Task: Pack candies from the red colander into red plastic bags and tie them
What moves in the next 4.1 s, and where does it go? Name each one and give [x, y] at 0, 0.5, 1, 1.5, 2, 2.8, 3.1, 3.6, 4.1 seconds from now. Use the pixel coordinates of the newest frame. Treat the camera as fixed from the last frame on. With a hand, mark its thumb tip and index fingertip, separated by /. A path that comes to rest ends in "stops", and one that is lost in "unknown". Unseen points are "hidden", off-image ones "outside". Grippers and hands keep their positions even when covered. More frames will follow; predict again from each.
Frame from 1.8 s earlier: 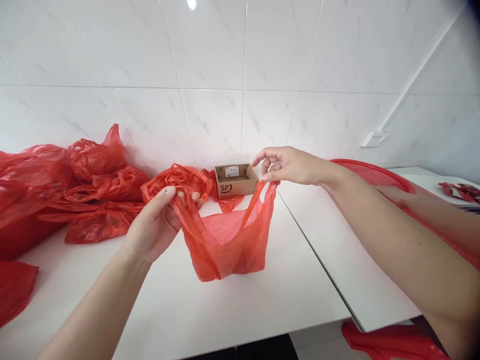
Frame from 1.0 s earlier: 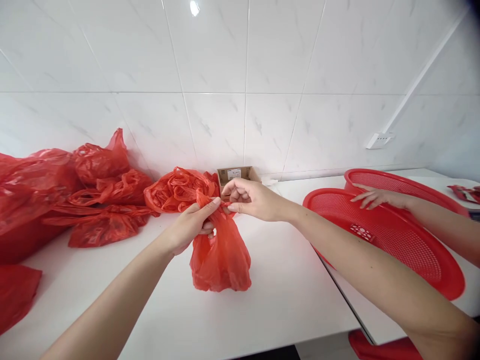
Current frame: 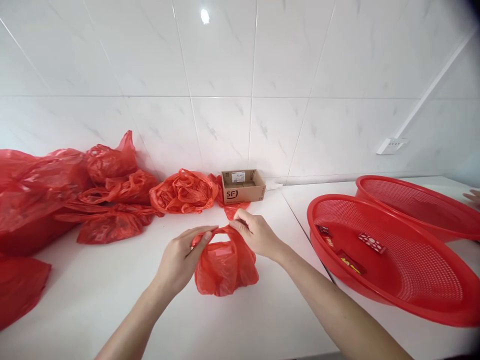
red plastic bag: [225, 265] [220, 248] [222, 252] [225, 260] [224, 251] [228, 247] [225, 251] [227, 249] [226, 254]
left hand: [207, 234]/[214, 232] [196, 240]/[202, 239] [205, 233]/[208, 239] [210, 261]/[227, 242] [220, 265]/[223, 237] [220, 244]/[226, 243] [221, 251]/[227, 247] [220, 250]/[228, 260] [203, 268]/[210, 261]
right hand: [235, 219]/[241, 227] [241, 223]/[244, 216] [232, 240]/[236, 233] [227, 234]/[234, 242] [238, 224]/[238, 235] [237, 229]/[237, 236] [232, 235]/[234, 239] [247, 224]/[245, 233] [249, 223]/[249, 231]

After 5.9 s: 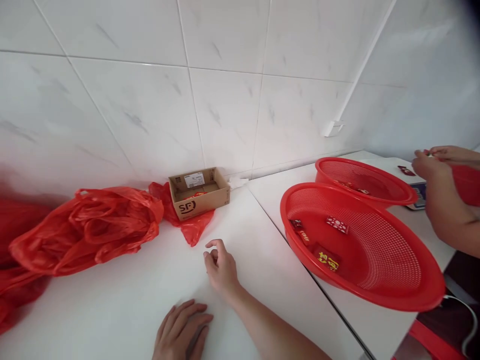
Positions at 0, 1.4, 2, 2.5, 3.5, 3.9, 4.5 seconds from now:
red plastic bag: hidden [156, 224] [215, 359] [219, 350] [210, 324] outside outside
small dark red candy: [297, 224] [297, 224] [297, 224] [297, 224] [297, 224] [296, 228] [284, 228]
right hand: [208, 254]/[206, 252] [179, 215]/[183, 216] [244, 319]/[239, 312] [316, 308]/[310, 299] outside [302, 239]/[294, 225] [292, 228]/[281, 225]

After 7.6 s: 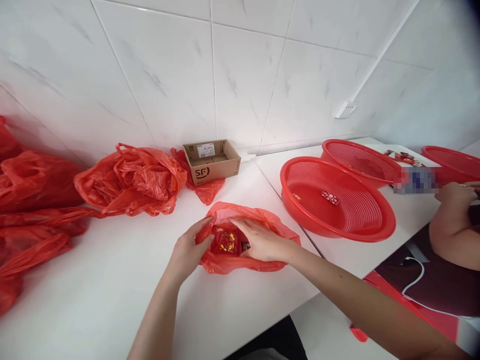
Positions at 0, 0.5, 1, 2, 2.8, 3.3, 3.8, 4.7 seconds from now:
red plastic bag: [244, 240] [252, 241] [254, 240] [246, 236] [250, 237] [252, 241] [252, 242] [251, 238]
pair of small red-orange candies: [297, 196] hidden hidden [260, 230] [256, 242] stops
red candy packet with white pattern: [330, 198] [330, 198] [330, 198] [330, 198] [323, 198] [321, 198] [301, 207] [245, 229]
left hand: [216, 234]/[215, 218] [225, 236]/[225, 222] [222, 232]/[224, 215] [219, 234]/[221, 214] [219, 235]/[222, 215] [222, 231]/[221, 213] [223, 232]/[218, 213] [220, 234]/[213, 209]
right hand: [241, 255]/[228, 219] [274, 211]/[262, 202] unknown

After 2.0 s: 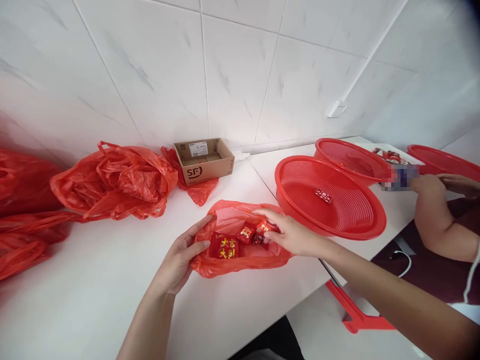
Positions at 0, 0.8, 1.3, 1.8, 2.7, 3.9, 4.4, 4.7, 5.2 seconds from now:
red plastic bag: [240, 238] [245, 239] [247, 243] [246, 244] [245, 240] [245, 256] [230, 261] [216, 271] [214, 318]
pair of small red-orange candies: [255, 231] [251, 243] [251, 243] [251, 243] [251, 243] [251, 243] hidden hidden hidden
red candy packet with white pattern: [323, 196] [317, 197] [315, 197] [295, 206] [239, 231] [239, 231] hidden hidden hidden
left hand: [212, 237]/[214, 216] [212, 239]/[215, 216] [216, 234]/[214, 214] [216, 234]/[212, 214] [213, 237]/[206, 210] [194, 285]/[193, 278] unknown
right hand: [265, 233]/[252, 215] [310, 191]/[309, 176] [308, 204]/[311, 195] unknown

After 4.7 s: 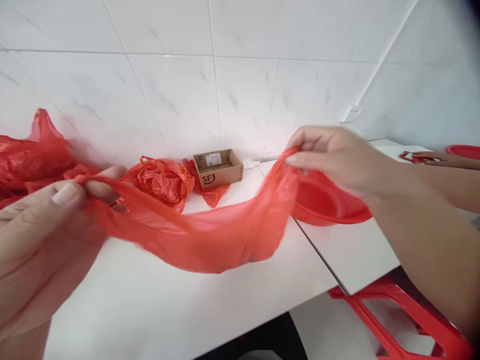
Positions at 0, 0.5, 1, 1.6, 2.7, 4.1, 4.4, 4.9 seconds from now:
red plastic bag: [210, 238] [191, 288] [183, 283] [219, 271] [228, 273] [231, 259] [230, 249] [188, 266]
right hand: [287, 161]/[288, 161] [199, 198]/[193, 196] [220, 219]/[219, 208] [216, 229]/[209, 235] [228, 233]/[231, 235] [250, 203]/[253, 211] [258, 202]/[255, 208] [260, 203]/[260, 203]

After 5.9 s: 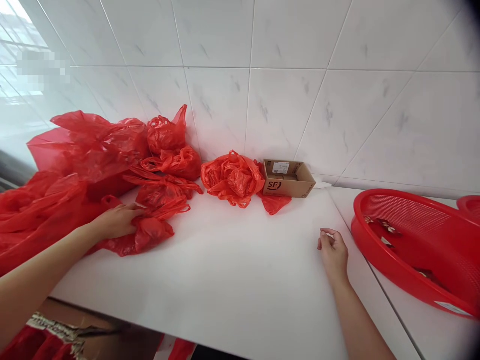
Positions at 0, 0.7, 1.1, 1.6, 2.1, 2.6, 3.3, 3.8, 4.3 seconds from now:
red plastic bag: [141, 235] [153, 212] [161, 210] [154, 215] stops
red plastic bag: hidden hidden hidden hidden [238, 172] [295, 259] [322, 260] [298, 261] [288, 268]
crumpled red plastic bag: hidden hidden hidden hidden hidden [274, 227] [278, 210] stops
left hand: [131, 224]/[146, 217] [142, 202]/[161, 193] [162, 199]/[171, 186] [236, 191]/[239, 179] [224, 153]/[223, 151] [285, 228]/[285, 229] [315, 280]/[309, 244] [250, 243]/[244, 256] [279, 269]/[274, 273]
right hand: [322, 233]/[321, 233] [321, 233]/[319, 234] [321, 233]/[318, 233] [322, 232]/[318, 234] [323, 232]/[319, 234] [310, 239]/[303, 228] [338, 259]/[323, 253] [378, 294]/[369, 286] [314, 282]/[307, 260]

